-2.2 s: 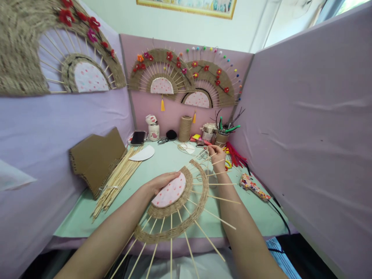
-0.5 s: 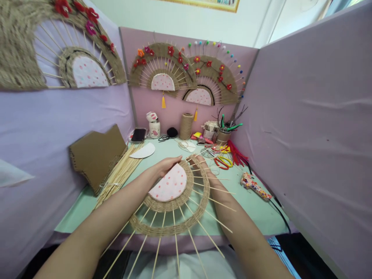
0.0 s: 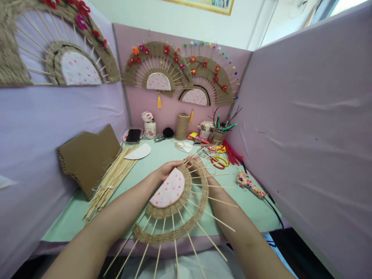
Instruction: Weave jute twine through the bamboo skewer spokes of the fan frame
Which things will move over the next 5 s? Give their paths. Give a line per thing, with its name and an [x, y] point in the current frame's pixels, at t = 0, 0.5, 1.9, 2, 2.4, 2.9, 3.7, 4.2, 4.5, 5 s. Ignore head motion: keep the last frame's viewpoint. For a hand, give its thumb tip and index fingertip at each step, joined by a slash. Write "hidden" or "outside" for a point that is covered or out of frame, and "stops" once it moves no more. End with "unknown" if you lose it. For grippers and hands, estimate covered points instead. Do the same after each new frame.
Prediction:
bamboo and jute fan frame: [176, 201] [176, 203] [171, 193] [171, 193] [171, 193] [172, 193] [172, 191] [171, 187] stops
left hand: [185, 164]/[190, 165] [184, 164]/[188, 154] [171, 156]/[175, 148] [171, 156]/[174, 148] [172, 156]/[173, 149] [172, 157]/[175, 148] [170, 156]/[172, 147] [165, 152]/[167, 143] [165, 152]/[167, 143] [159, 149]/[169, 147]

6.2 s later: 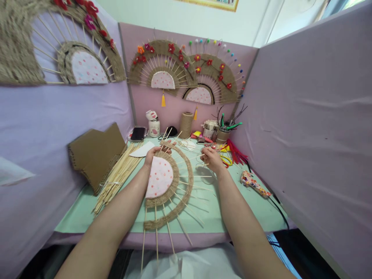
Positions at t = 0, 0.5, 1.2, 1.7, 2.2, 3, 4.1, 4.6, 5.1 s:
bamboo and jute fan frame: [170, 184] [169, 184] [166, 181] [174, 175] [159, 166] [178, 178] [176, 172] [173, 170] [172, 165]
strand of jute twine: [202, 157] [196, 164] [197, 163] [197, 163] [205, 152] [197, 149] [206, 150] [203, 153] [194, 157]
right hand: [203, 149]/[204, 151] [194, 162]/[195, 163] [197, 160]/[197, 163] [192, 164]/[190, 167] [206, 152]/[204, 154] [191, 152]/[191, 146] [213, 143]/[210, 145] [207, 147]/[209, 152] [192, 157]/[191, 160]

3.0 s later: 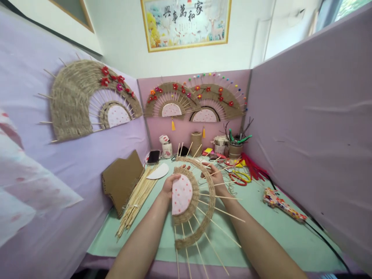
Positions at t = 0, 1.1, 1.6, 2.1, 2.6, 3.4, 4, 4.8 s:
bamboo and jute fan frame: [192, 198] [189, 192] [187, 190] [186, 185] [185, 184] [185, 183] [183, 180] [185, 180]
strand of jute twine: [207, 167] [217, 168] [214, 171] [206, 176] [209, 173] [216, 169] [215, 169] [204, 174]
left hand: [180, 174]/[187, 172] [178, 174]/[181, 172] [175, 172]/[179, 170] [172, 170]/[175, 170] [171, 170]/[174, 167] stops
right hand: [201, 171]/[202, 165] [222, 160]/[220, 162] [217, 165]/[221, 170] [203, 176]/[203, 179] [210, 170]/[207, 169] [220, 163]/[218, 164] [217, 165]/[216, 167] [204, 173]/[202, 170]

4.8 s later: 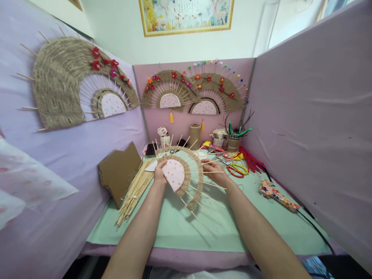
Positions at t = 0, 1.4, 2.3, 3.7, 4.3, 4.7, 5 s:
bamboo and jute fan frame: [183, 172] [195, 167] [176, 156] [183, 159] [183, 155] [172, 151] [171, 150]
strand of jute twine: [203, 166] hidden [215, 162] [206, 166] [211, 164] [216, 161] [216, 161]
left hand: [168, 161]/[170, 158] [185, 171]/[188, 167] [169, 158]/[169, 154] [177, 160]/[177, 157] [184, 165]/[185, 164] [177, 161]/[176, 160] [176, 160]/[175, 159]

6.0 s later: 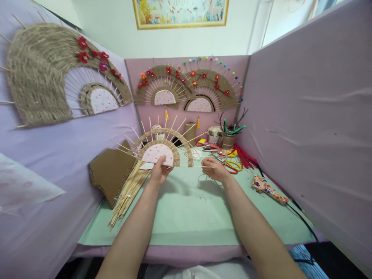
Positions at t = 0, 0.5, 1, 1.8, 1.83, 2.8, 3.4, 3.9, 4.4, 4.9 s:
bamboo and jute fan frame: [161, 146] [160, 146] [159, 146] [162, 147] [162, 147] [173, 154] [167, 152] [162, 152] [162, 152] [181, 158]
strand of jute twine: [202, 167] [200, 166] [206, 162] [193, 176] [193, 176] [196, 177] [202, 171] [203, 170] [205, 168] [209, 173]
left hand: [167, 156]/[166, 155] [166, 156]/[165, 155] [166, 156]/[165, 156] [168, 156]/[167, 156] [169, 157]/[167, 156] [183, 166]/[184, 163] [178, 165]/[179, 163] [173, 163]/[175, 161] [173, 164]/[174, 162] [188, 171]/[192, 169]
right hand: [204, 162]/[206, 165] [200, 165]/[202, 166] [207, 160]/[206, 162] [194, 177]/[195, 183] [193, 177]/[194, 183] [196, 174]/[194, 178] [203, 169]/[203, 172] [206, 168]/[207, 170] [208, 166]/[207, 167] [204, 170]/[201, 171]

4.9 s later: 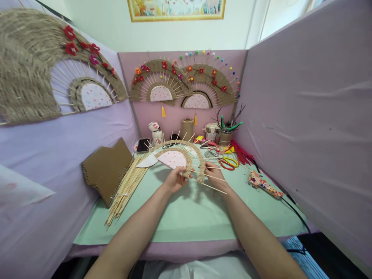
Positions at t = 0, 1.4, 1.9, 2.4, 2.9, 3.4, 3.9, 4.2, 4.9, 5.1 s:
bamboo and jute fan frame: [178, 155] [170, 152] [168, 151] [170, 153] [182, 158] [180, 155] [179, 154] stops
strand of jute twine: [206, 170] [210, 164] [211, 164] [214, 161] [209, 164] [209, 163] [209, 164] stops
left hand: [185, 168]/[189, 166] [179, 173]/[189, 166] [175, 174]/[186, 165] [173, 176]/[185, 169] [181, 180]/[193, 178] [180, 174]/[190, 177] [181, 173]/[186, 173] [179, 170]/[186, 171] [173, 164]/[180, 164] [170, 163]/[179, 165]
right hand: [201, 167]/[199, 168] [210, 160]/[209, 161] [212, 159]/[213, 161] [217, 158]/[216, 159] [208, 161]/[208, 162] [209, 160]/[208, 161] [209, 161]/[209, 164] stops

